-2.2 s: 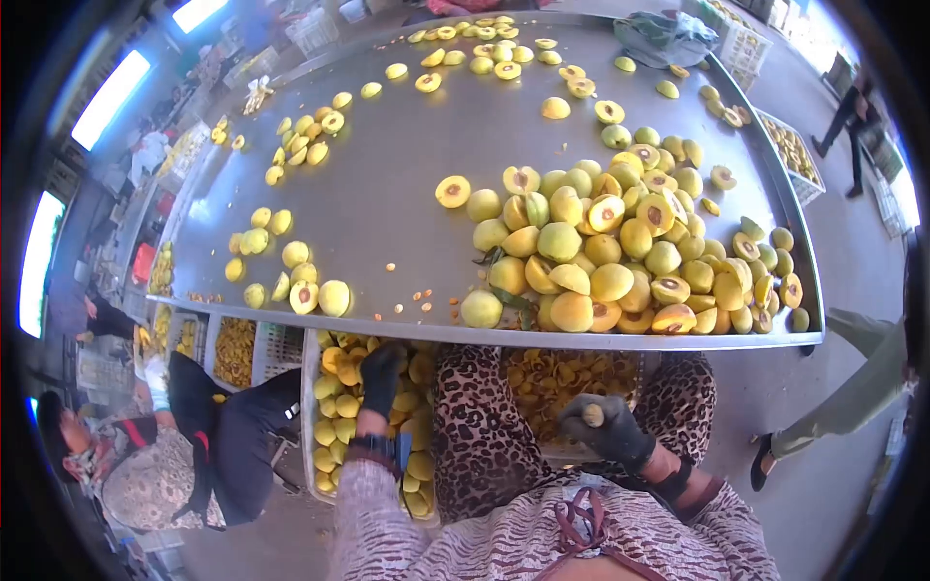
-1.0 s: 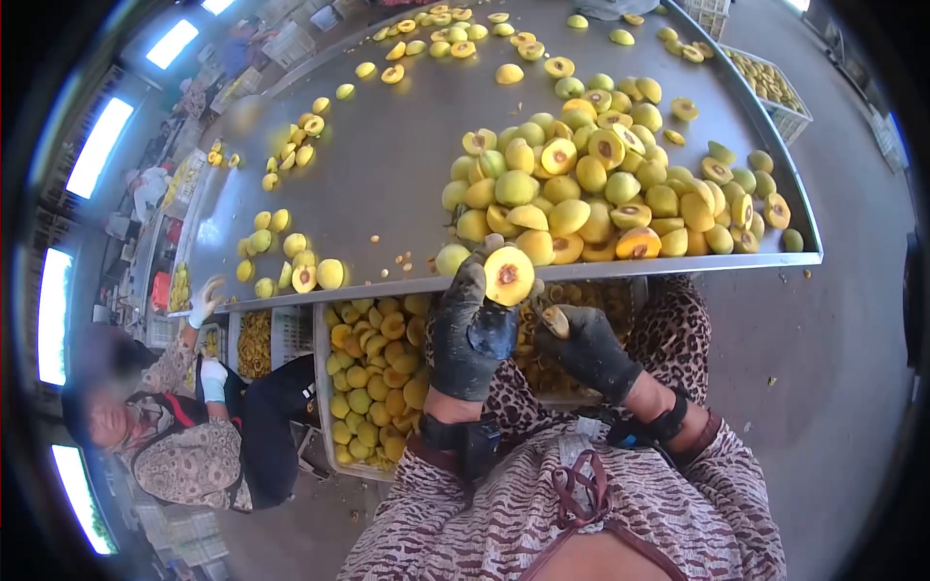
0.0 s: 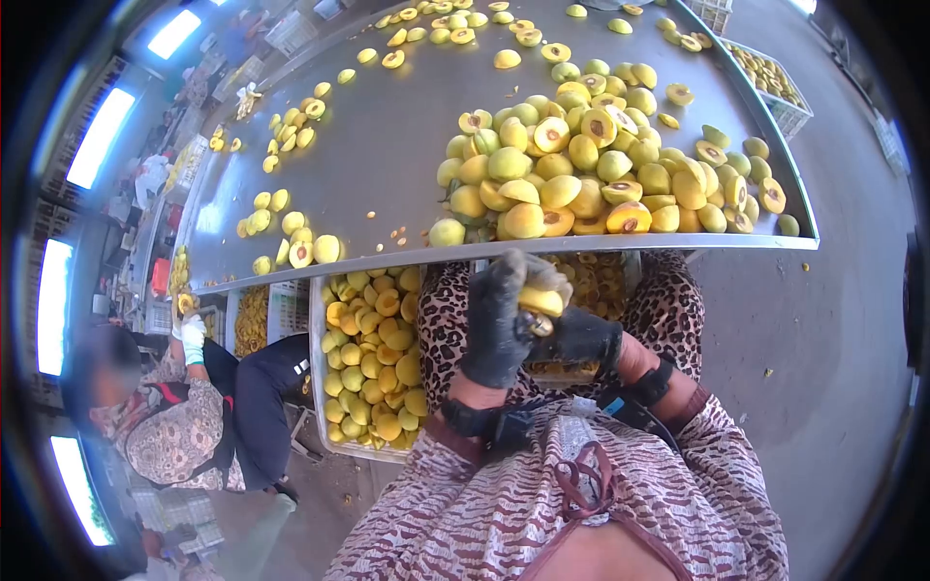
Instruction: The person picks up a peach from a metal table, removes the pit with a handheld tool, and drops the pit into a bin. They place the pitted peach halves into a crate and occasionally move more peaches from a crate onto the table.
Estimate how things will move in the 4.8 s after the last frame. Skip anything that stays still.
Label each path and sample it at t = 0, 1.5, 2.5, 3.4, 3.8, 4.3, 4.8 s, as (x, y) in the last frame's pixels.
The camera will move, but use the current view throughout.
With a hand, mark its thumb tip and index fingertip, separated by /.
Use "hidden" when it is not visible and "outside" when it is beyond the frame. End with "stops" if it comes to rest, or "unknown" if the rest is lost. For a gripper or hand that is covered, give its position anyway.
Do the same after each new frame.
wooden-handled pitting knife: (539, 324) (595, 298) (602, 291) (556, 286) (613, 309) (567, 292) (565, 295)
peach half with leafy stem: (468, 202) (468, 202) (449, 188) (536, 269) (585, 261) (547, 273) (561, 262)
left hand: (499, 258)/(540, 278) (481, 164)/(478, 133) (432, 188)/(442, 177) (487, 246)/(531, 238) (484, 240)/(537, 241) (499, 254)/(540, 236) (516, 241)/(560, 242)
right hand: (518, 350)/(509, 328) (585, 306)/(592, 306) (598, 311)/(608, 313) (553, 305)/(558, 291) (621, 284)/(592, 307) (564, 311)/(565, 300) (555, 314)/(562, 302)

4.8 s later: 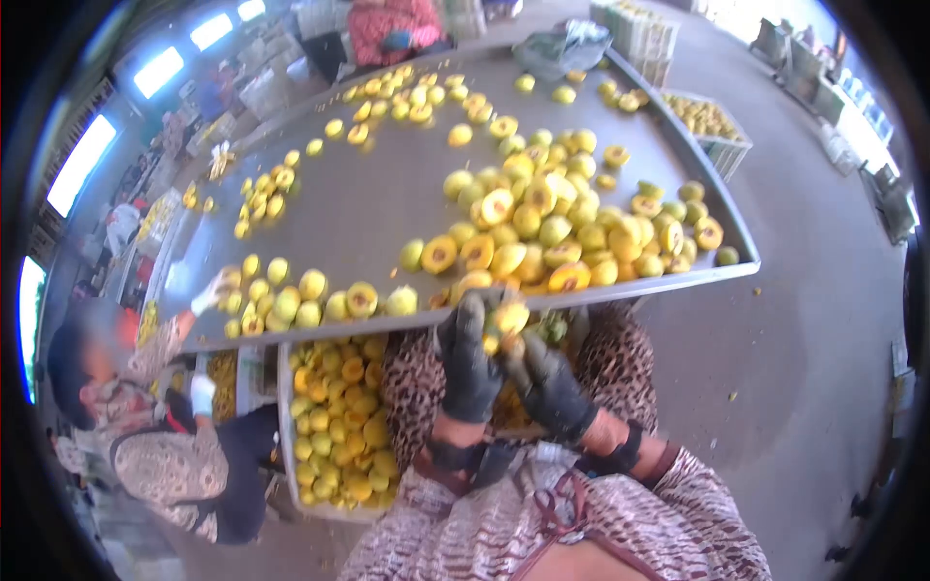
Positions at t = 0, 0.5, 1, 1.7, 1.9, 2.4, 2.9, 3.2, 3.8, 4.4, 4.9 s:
wooden-handled pitting knife: (513, 349) (507, 354) (514, 348) (522, 342) (525, 340) (510, 335) (546, 367) (503, 348) (510, 354) (497, 360) (531, 368)
peach half with leafy stem: (506, 320) (505, 332) (529, 382) (436, 310) (448, 320) (484, 335) (425, 335) (485, 356) (287, 357) hidden hidden
left hand: (466, 304)/(504, 303) (462, 302)/(506, 312) (527, 360)/(528, 352) (382, 322)/(424, 296) (405, 331)/(437, 312) (469, 353)/(473, 317) (402, 353)/(420, 323) (488, 375)/(453, 329) (297, 357)/(278, 353) (281, 351)/(280, 346) (427, 198)/(430, 164)
right hand: (506, 365)/(511, 355) (501, 370)/(490, 365) (527, 395)/(509, 402) (526, 390)/(541, 387) (510, 353)/(516, 358) (497, 354)/(495, 360) (502, 386)/(504, 377) (489, 358)/(495, 364) (502, 376)/(503, 378) (484, 376)/(489, 372) (525, 381)/(528, 368)

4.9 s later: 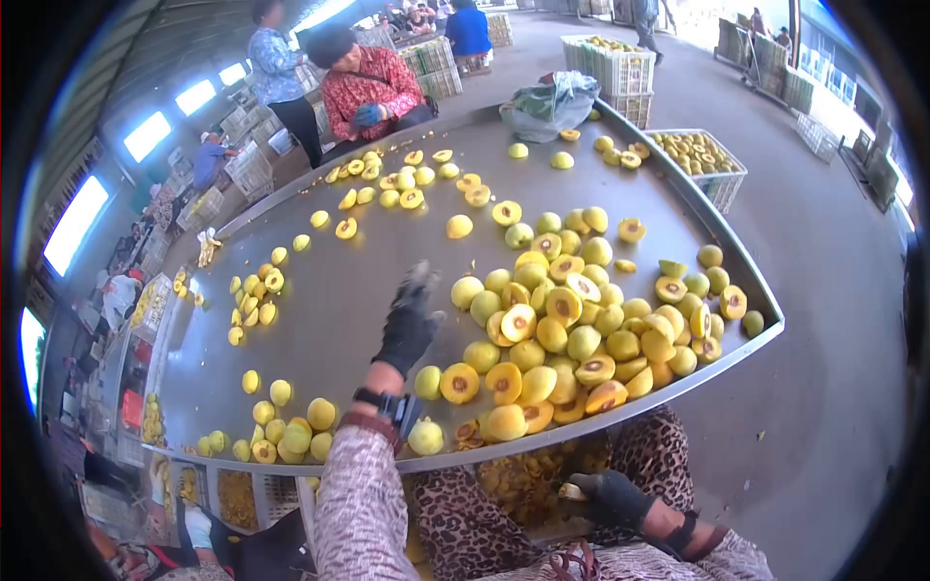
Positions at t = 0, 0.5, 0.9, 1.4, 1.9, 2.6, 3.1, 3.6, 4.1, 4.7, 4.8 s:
wooden-handled pitting knife: (571, 491) (598, 460) (582, 465) (609, 468) (587, 478) (582, 477) (576, 499) (570, 523) (518, 513) (555, 482) (567, 493)
yellow peach half: (466, 292) (428, 339) (563, 452) (582, 463) (569, 464) (586, 466) (601, 524) (381, 514) hidden hidden hidden
left hand: (436, 319)/(435, 280) (433, 345)/(431, 323) (519, 438)/(561, 416) (540, 446)/(583, 428) (523, 450)/(568, 435) (530, 451)/(573, 432) (583, 491)/(597, 488) (343, 512)/(366, 495) (339, 450)/(333, 452) (313, 478)/(310, 478) (286, 481)/(283, 481)
right hand: (567, 505)/(569, 491) (599, 472)/(605, 462) (589, 488)/(594, 476) (606, 495)/(614, 483) (579, 503)/(590, 498) (572, 493)/(579, 473) (586, 522)/(573, 517) (565, 549)/(566, 531) (519, 532)/(512, 517) (554, 504)/(563, 495) (567, 501)/(579, 499)

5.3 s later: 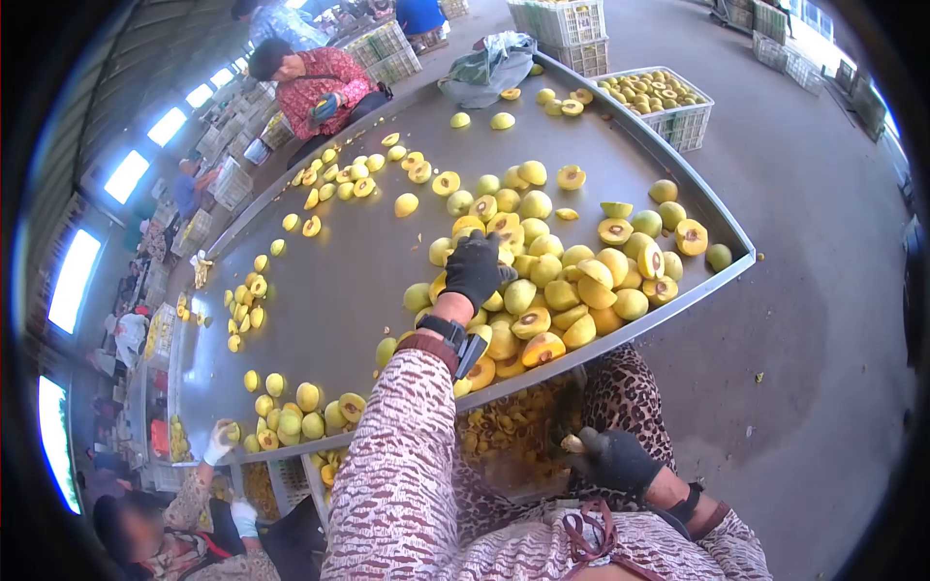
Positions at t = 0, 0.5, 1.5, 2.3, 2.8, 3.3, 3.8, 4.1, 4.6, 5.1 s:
wooden-handled pitting knife: (573, 443) (554, 405) (528, 400) (516, 433) (437, 507) (473, 493) (477, 471) (494, 454) (530, 459) (484, 414)
yellow peach half: (503, 232) (456, 328) (491, 407) (476, 444) (393, 510) (342, 446) hidden hidden hidden hidden
orange-fleshed peach half: (410, 348) (410, 348) (410, 348) (410, 348) (410, 348) (410, 348) (410, 348) (410, 348) (421, 343) (446, 439)
left hand: (512, 273)/(497, 243) (463, 338)/(452, 317) (471, 395)/(487, 372) (445, 411)/(475, 417) (355, 479)/(393, 485) (344, 447)/(333, 443) (368, 424)/(369, 424) (321, 453)/(325, 449) (422, 352)/(406, 324) (419, 442)/(441, 409)
right hand: (571, 457)/(587, 450) (555, 426)/(562, 414) (518, 418)/(513, 398) (510, 471)/(502, 443) (439, 530)/(446, 521) (469, 505)/(491, 506) (476, 482)/(485, 483) (491, 470)/(497, 472) (526, 474)/(532, 469) (475, 432)/(472, 429)

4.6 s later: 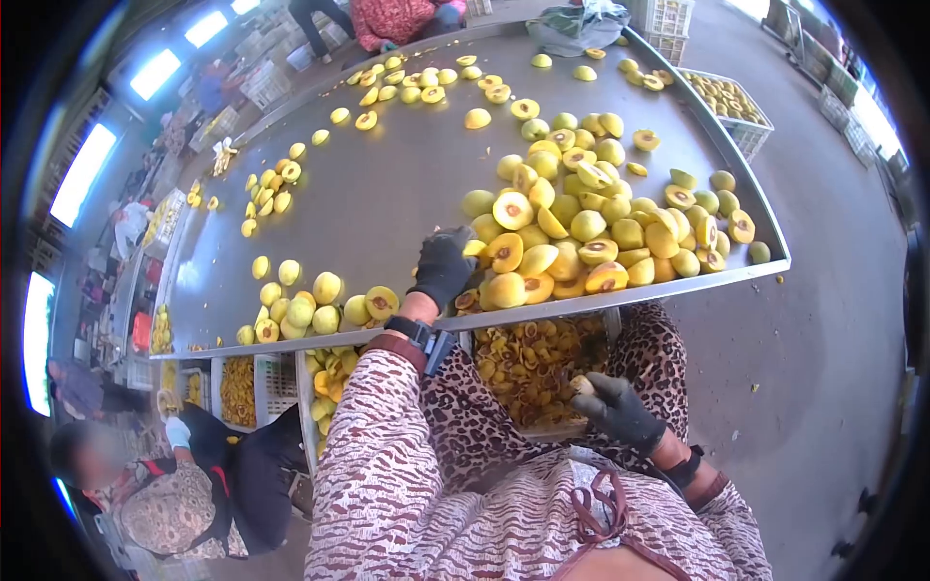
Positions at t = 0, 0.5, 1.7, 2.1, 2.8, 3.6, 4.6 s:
wooden-handled pitting knife: (580, 385) (554, 323) (551, 376) (520, 411) (545, 402) hidden (601, 349)
orange-fleshed peach half: (474, 250) (515, 340) (542, 362) (481, 404) hidden hidden hidden
yellow peach half: (511, 211) (511, 211) (511, 211) (511, 211) (511, 211) (511, 211) (516, 254)
left hand: (473, 260)/(463, 227) (489, 336)/(512, 307) (515, 322)/(543, 337) (447, 374)/(487, 385) (374, 342)/(364, 337) (343, 363)/(348, 359) (478, 239)/(511, 229)
right hand: (574, 401)/(577, 397) (542, 340)/(536, 338) (533, 394)/(528, 379) (505, 433)/(492, 412) (559, 411)/(562, 403) (552, 393)/(561, 387) (592, 378)/(591, 366)

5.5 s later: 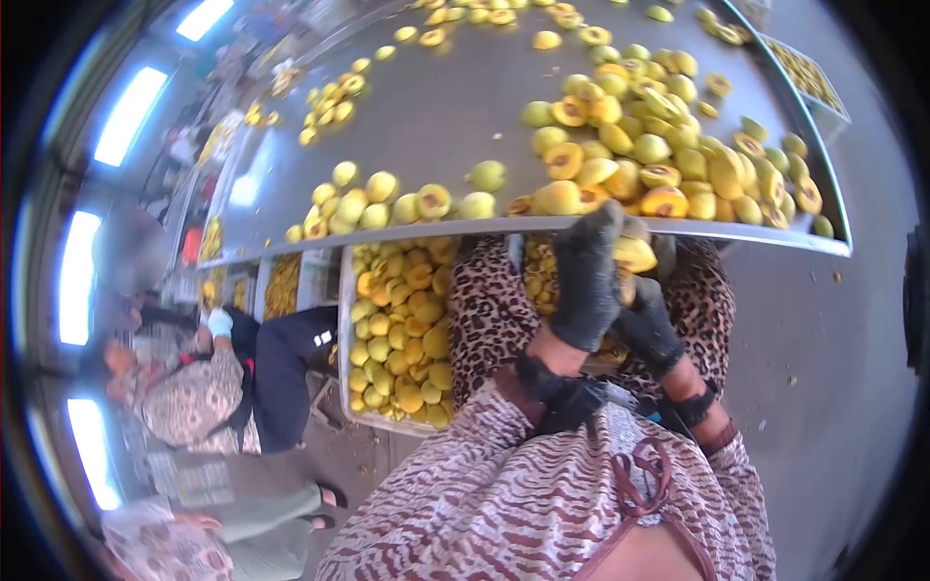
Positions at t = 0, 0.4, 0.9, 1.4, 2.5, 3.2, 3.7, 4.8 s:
wooden-handled pitting knife: (625, 286) (585, 322) (586, 321) (582, 310) (725, 63) (642, 85) (652, 136) (600, 251)
yellow peach half: (634, 254) (576, 282) hidden hidden hidden hidden hidden hidden
yellow peach half: hidden hidden hidden hidden hidden (588, 96) (544, 127) (587, 230)
heap of peach halves: (654, 145) (654, 145) (654, 145) (654, 145) (654, 145) (631, 156) (616, 155) (651, 152)
left hand: (611, 211)/(633, 232) (526, 223)/(584, 255) (415, 254)/(415, 246) (443, 242)/(437, 241) (575, 48)/(569, 34) (590, 110)/(591, 89) (553, 138)/(542, 110) (546, 211)/(582, 197)
right hand: (596, 301)/(592, 291) (565, 340)/(556, 323) (579, 338)/(586, 337) (576, 322)/(581, 315) (730, 87)/(722, 65) (658, 116)/(629, 87) (666, 142)/(653, 121) (593, 269)/(599, 265)

